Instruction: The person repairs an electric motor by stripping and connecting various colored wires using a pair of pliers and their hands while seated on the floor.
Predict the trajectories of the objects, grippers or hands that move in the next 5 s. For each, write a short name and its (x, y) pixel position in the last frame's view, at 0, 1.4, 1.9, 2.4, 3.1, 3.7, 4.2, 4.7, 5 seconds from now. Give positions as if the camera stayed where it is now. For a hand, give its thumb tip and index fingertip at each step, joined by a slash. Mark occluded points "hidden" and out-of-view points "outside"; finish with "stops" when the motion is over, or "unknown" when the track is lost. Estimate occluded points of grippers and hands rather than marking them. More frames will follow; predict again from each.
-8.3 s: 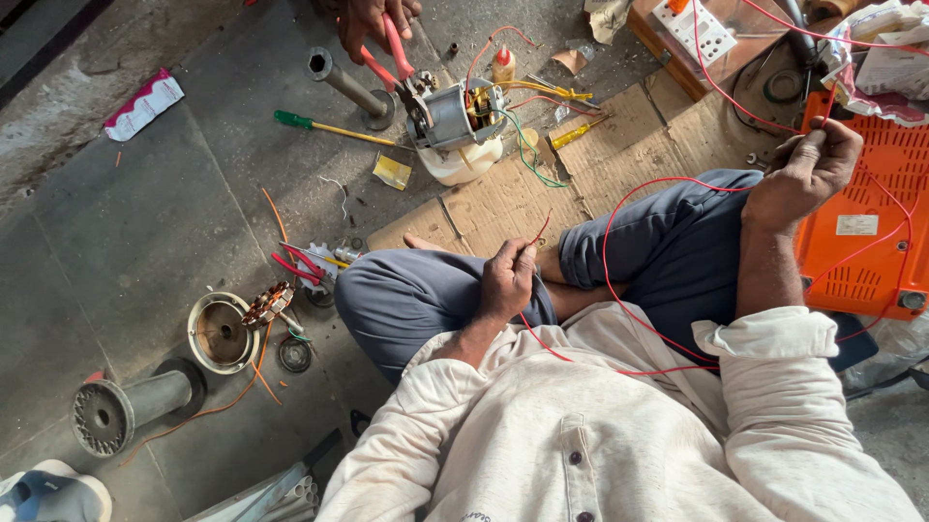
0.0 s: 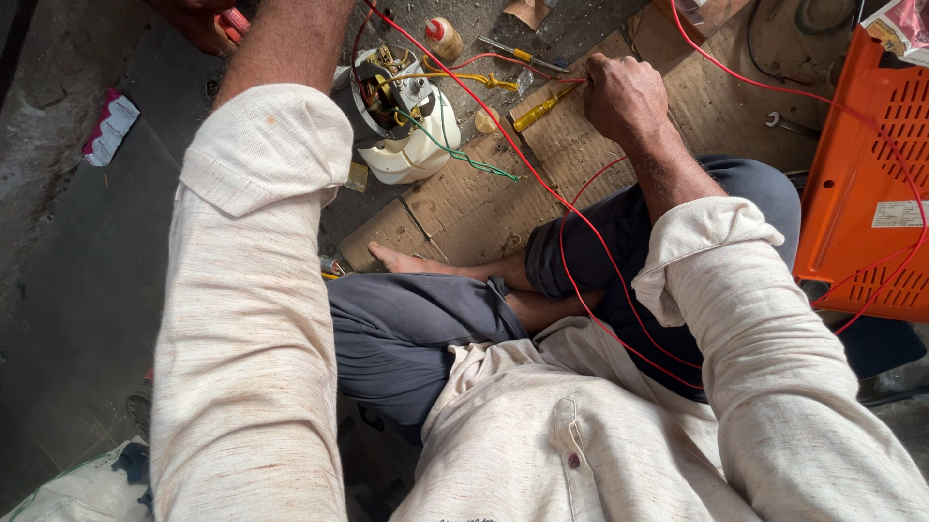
electric motor with colored leads: (385, 93) (385, 93) (385, 93) (385, 93) (385, 93) (385, 93) (385, 93) (385, 93) (408, 102)
red test wire: hidden hidden hidden (542, 185) (563, 176) (606, 311) (623, 328) (563, 151) (563, 151)
red test wire: (563, 232) (561, 235) (563, 237) (561, 239) (557, 241) (625, 128) stops
right hand: (595, 82)/(597, 76) (596, 85)/(597, 80) (597, 85)/(598, 80) (595, 84)/(595, 79) (589, 88)/(591, 81) outside unknown

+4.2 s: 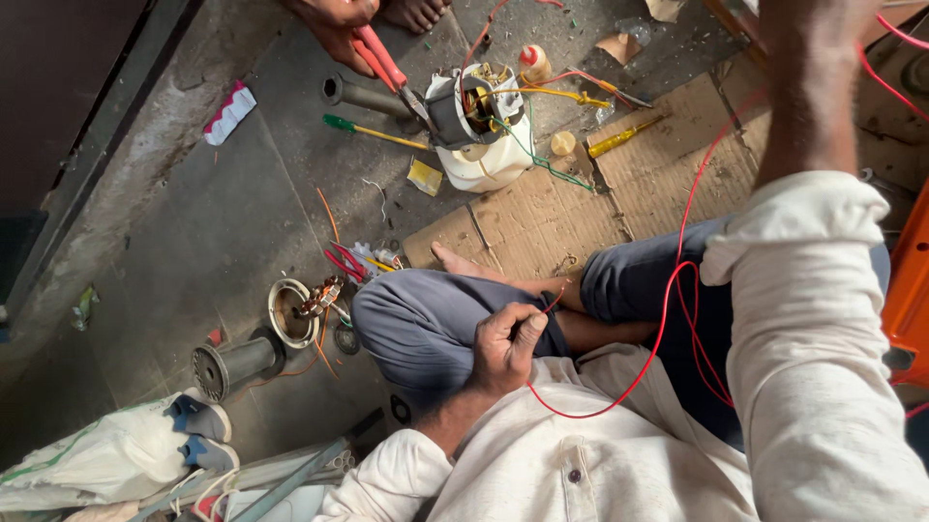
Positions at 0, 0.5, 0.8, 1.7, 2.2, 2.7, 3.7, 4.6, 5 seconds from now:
red test wire: (639, 377) (623, 179) stops
left hand: (541, 317)/(539, 319) (527, 256)/(501, 216) (476, 173)/(450, 115) (503, 142)/(448, 86) (497, 153)/(449, 101) (499, 151)/(454, 98) (485, 142)/(438, 76) (489, 154)/(438, 87) (489, 155)/(439, 86)

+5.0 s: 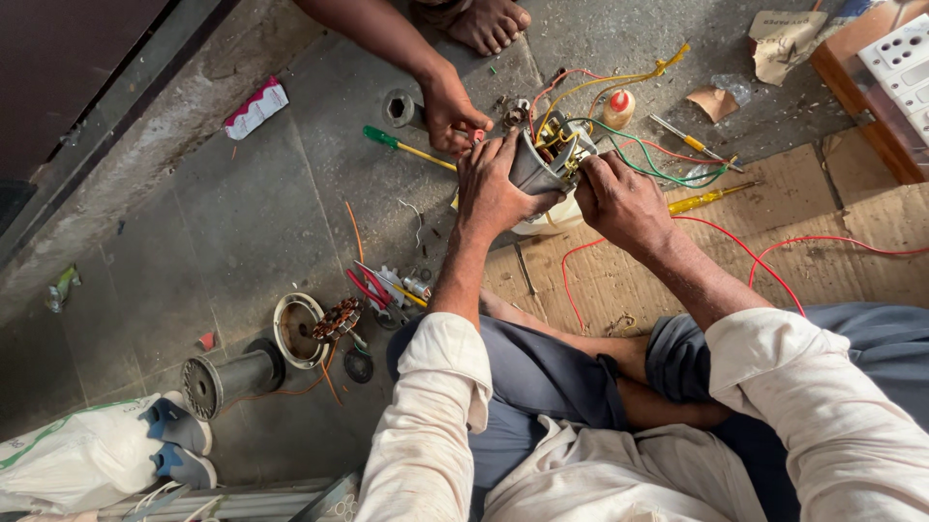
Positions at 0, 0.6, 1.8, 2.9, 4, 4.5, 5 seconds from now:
red test wire: (697, 220) (697, 220) (758, 315) (718, 282) (802, 227) (792, 234) (787, 237)
left hand: (561, 201)/(517, 124) (517, 185)/(465, 141) (623, 265)/(626, 262) (635, 229)/(644, 231) unknown
right hand: (581, 182)/(585, 170) (602, 193)/(605, 180) (745, 226)/(741, 209) (795, 159)/(790, 169) (836, 134)/(832, 139) (820, 137)/(817, 141) (804, 137)/(801, 141)

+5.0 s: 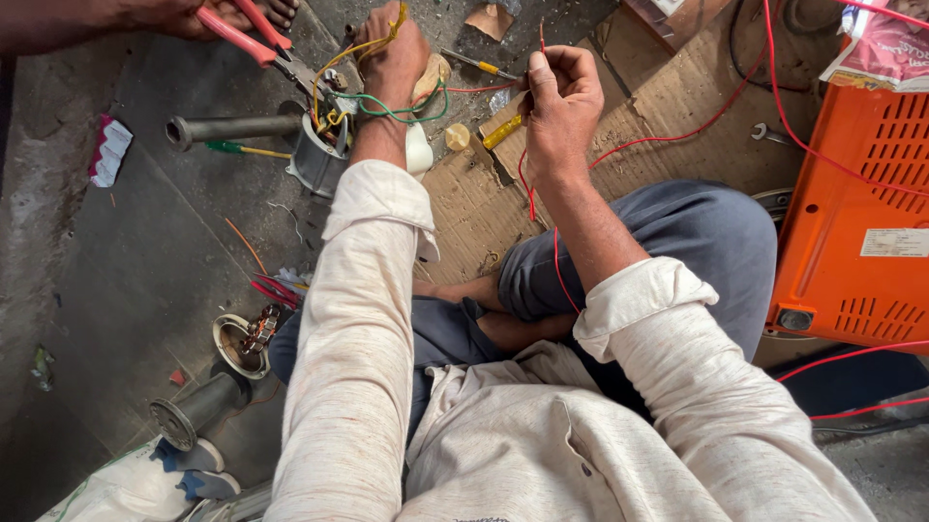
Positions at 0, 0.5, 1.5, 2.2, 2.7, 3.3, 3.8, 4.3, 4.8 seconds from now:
red test wire: (525, 181) (522, 200) (474, 179) (482, 180) (485, 180) (480, 188) stops
left hand: (404, 27)/(402, 26) (427, 102)/(426, 93) (324, 176)/(322, 171) (328, 178)/(323, 175) (334, 175)/(322, 164) (345, 181)/(329, 165) (337, 172)/(327, 165) (341, 173)/(329, 165) (328, 165)/(319, 157)
right hand: (539, 56)/(541, 59) (473, 79)/(468, 70) (352, 183)/(331, 175) (345, 180)/(334, 168) (359, 178)/(329, 154) (346, 175)/(344, 172) (361, 170)/(352, 166) (354, 171)/(352, 171) (360, 166)/(356, 160)

